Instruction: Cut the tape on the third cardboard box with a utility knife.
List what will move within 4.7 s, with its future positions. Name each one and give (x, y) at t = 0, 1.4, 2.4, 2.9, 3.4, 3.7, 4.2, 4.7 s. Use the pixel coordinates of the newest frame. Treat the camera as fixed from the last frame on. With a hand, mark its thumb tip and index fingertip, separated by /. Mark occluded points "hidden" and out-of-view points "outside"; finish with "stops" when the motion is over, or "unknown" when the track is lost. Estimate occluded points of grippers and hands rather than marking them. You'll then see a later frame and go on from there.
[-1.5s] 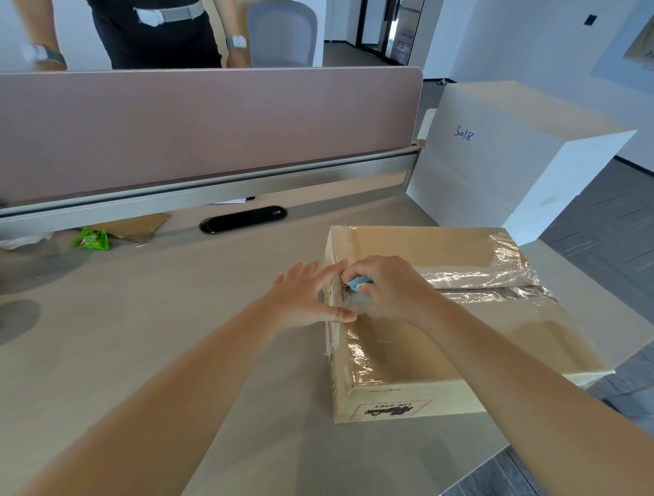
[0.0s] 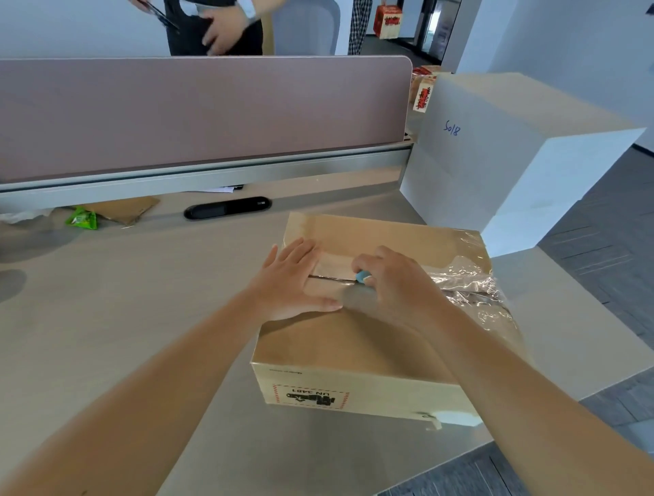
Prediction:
blue utility knife: (363, 277) (462, 287) (499, 289) (505, 292) (516, 295) (523, 301) (536, 296) (414, 319)
left hand: (341, 300)/(323, 238) (388, 300)/(368, 244) (464, 323)/(435, 262) (480, 326)/(434, 262) (477, 324)/(432, 263) (480, 324)/(432, 263) (423, 313)/(397, 262) (357, 314)/(355, 252)
right hand: (344, 286)/(348, 267) (480, 288)/(452, 275) (510, 286)/(485, 281) (508, 294)/(490, 286) (512, 298)/(498, 288) (507, 300)/(513, 293) (525, 292)/(539, 288) (408, 307)/(419, 297)

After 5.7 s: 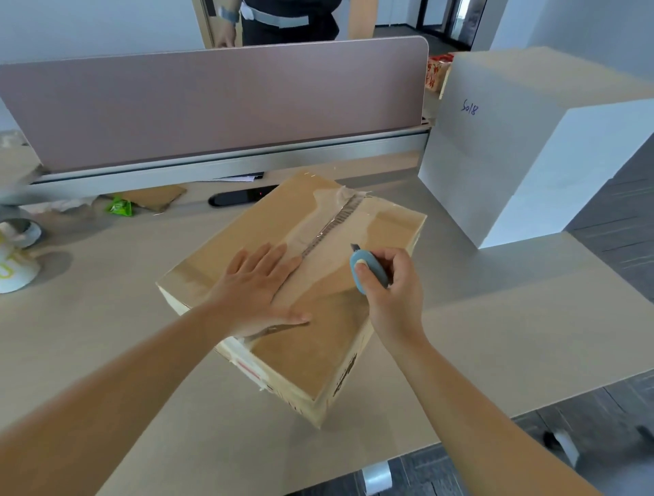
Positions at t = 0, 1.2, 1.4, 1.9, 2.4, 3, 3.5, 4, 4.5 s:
brown cardboard box: (298, 286) (380, 267) (387, 268) (396, 267) (401, 266) (396, 268) (397, 271) (395, 267) (350, 255)
blue utility knife: (367, 269) (537, 343) (524, 363) (531, 348) (534, 345) (527, 363) (520, 374) (511, 390) (532, 356)
left hand: (310, 316)/(303, 248) (484, 301)/(473, 250) (518, 296)/(486, 249) (499, 342)/(518, 289) (505, 337)/(520, 292) (498, 336)/(519, 292) (496, 336)/(518, 293) (494, 335)/(518, 291) (414, 311)/(447, 259)
right hand: (357, 260)/(367, 255) (542, 325)/(557, 322) (527, 344)/(533, 336) (538, 330)/(540, 324) (537, 332)/(531, 319) (523, 345)/(518, 338) (516, 356)/(514, 349) (510, 369)/(505, 362) (545, 340)/(553, 328)

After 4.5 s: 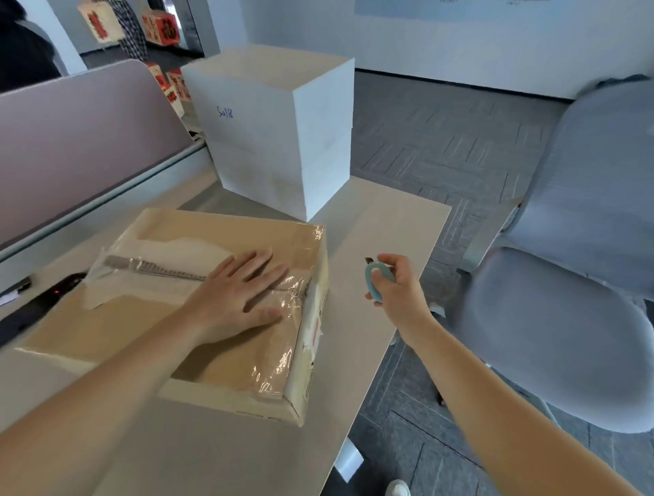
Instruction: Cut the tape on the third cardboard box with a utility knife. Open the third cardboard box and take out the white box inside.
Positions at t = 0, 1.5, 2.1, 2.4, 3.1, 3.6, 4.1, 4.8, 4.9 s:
brown cardboard box: (194, 305) (262, 301) (262, 301) (252, 305) (203, 337) (208, 347) (204, 336) (168, 342) (162, 342)
blue utility knife: (377, 280) (356, 311) stops
left hand: (280, 314)/(282, 251) (366, 348)/(326, 329) (315, 308)/(253, 291) (285, 328)/(210, 331) (186, 383)/(124, 376) (184, 449)/(115, 350) (147, 402)/outside (145, 396)/(23, 436) (142, 392)/(11, 439)
right hand: (377, 264)/(377, 252) (351, 306)/(343, 298) (322, 266)/(295, 232) (300, 279)/(276, 243) (246, 297)/(255, 277) (263, 291)/(209, 265) (260, 267)/(250, 224) (214, 327)/(221, 265) (208, 321)/(218, 264)

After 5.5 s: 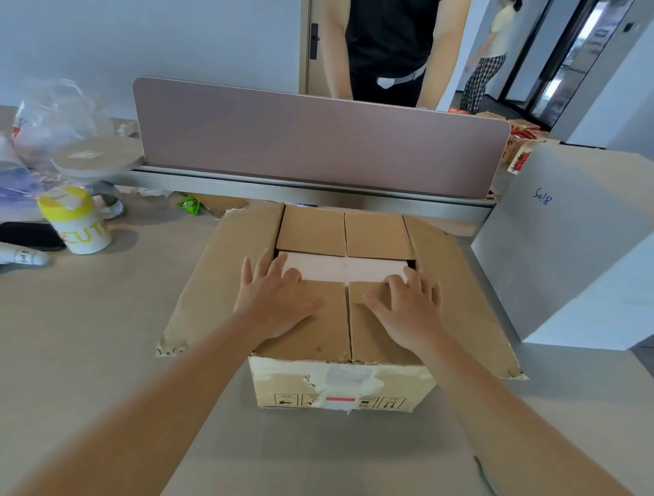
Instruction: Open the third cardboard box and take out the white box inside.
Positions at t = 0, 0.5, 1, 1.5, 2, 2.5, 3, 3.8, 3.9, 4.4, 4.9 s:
brown cardboard box: (342, 307) (348, 345) (350, 352) (349, 350) (342, 324) (344, 318) (348, 310) (340, 322) stops
white box labeled H015: (344, 270) (344, 270) (344, 270) (344, 270) (344, 270) (344, 270) (344, 270) (344, 270) (344, 270) (340, 292) (342, 285)
left hand: (323, 293)/(301, 272) (335, 350)/(299, 273) outside/(299, 425) (318, 316)/(303, 281) (320, 276)/(310, 252) (316, 272)/(312, 253) (320, 213)/(312, 173) (330, 223)/(314, 198) (329, 230)/(311, 204) (312, 253)/(284, 253) (309, 250)/(289, 257)
right hand: (364, 291)/(383, 277) (416, 334)/(426, 280) (403, 493)/(405, 467) (372, 319)/(377, 296) (362, 276)/(371, 259) (364, 271)/(374, 256) (375, 221)/(387, 188) (358, 224)/(370, 205) (359, 233)/(373, 210) (374, 269)/(400, 274) (379, 274)/(400, 288)

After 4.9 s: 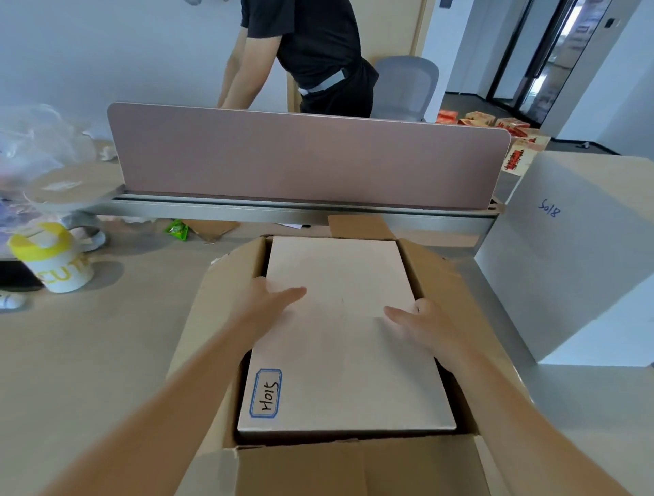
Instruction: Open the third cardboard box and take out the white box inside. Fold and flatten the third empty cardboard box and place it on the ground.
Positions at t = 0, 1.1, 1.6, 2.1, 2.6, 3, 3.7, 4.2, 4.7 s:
white box labeled H015: (342, 329) (339, 289) (428, 237) outside outside outside (644, 433) (637, 402) (637, 402)
left hand: (304, 285)/(283, 293) (265, 291)/(278, 257) (353, 234)/(359, 175) outside outside outside outside (586, 495)/(523, 408) outside/(283, 458)
right hand: (382, 307)/(406, 324) (399, 318)/(389, 270) (593, 287)/(554, 207) outside outside outside outside outside outside/(428, 479)

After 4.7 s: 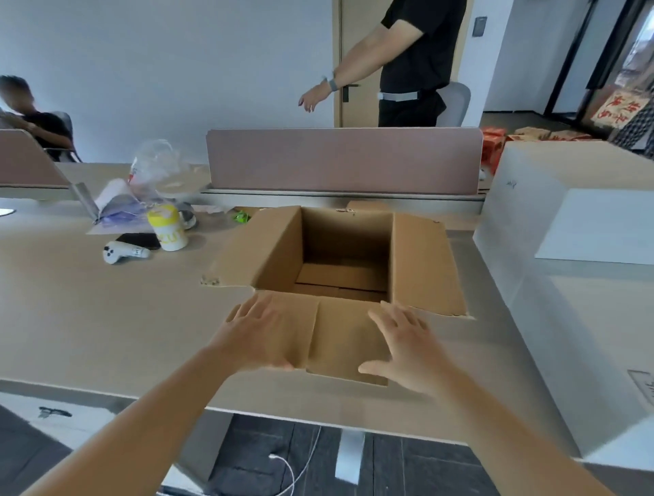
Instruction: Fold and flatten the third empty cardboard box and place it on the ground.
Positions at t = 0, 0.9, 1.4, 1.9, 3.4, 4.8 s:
brown cardboard box: (337, 286) (340, 281) (342, 280) (342, 277) (337, 246) (308, 270)
left hand: (296, 357)/(288, 291) (260, 252)/(247, 252) (286, 275)/(266, 288) (279, 250)/(267, 252) (290, 247)/(269, 240) (371, 267)/(379, 245)
right hand: (354, 357)/(363, 303) (370, 273)/(388, 274) (367, 292)/(379, 300) (367, 255)/(386, 259) (374, 238)/(392, 234) (416, 285)/(425, 277)

